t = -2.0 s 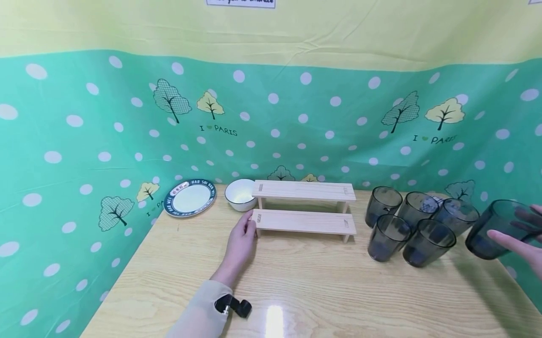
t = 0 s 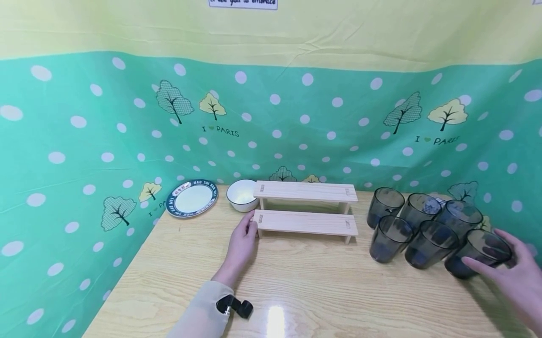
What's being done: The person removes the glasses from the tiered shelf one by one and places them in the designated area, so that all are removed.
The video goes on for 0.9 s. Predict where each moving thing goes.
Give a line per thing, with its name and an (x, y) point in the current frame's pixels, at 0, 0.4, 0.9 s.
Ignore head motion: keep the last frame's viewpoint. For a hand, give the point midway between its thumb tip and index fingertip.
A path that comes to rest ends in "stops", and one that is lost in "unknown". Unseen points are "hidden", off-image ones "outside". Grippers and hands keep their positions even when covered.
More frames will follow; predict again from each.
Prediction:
right hand: (487, 240) (489, 240) (493, 227)

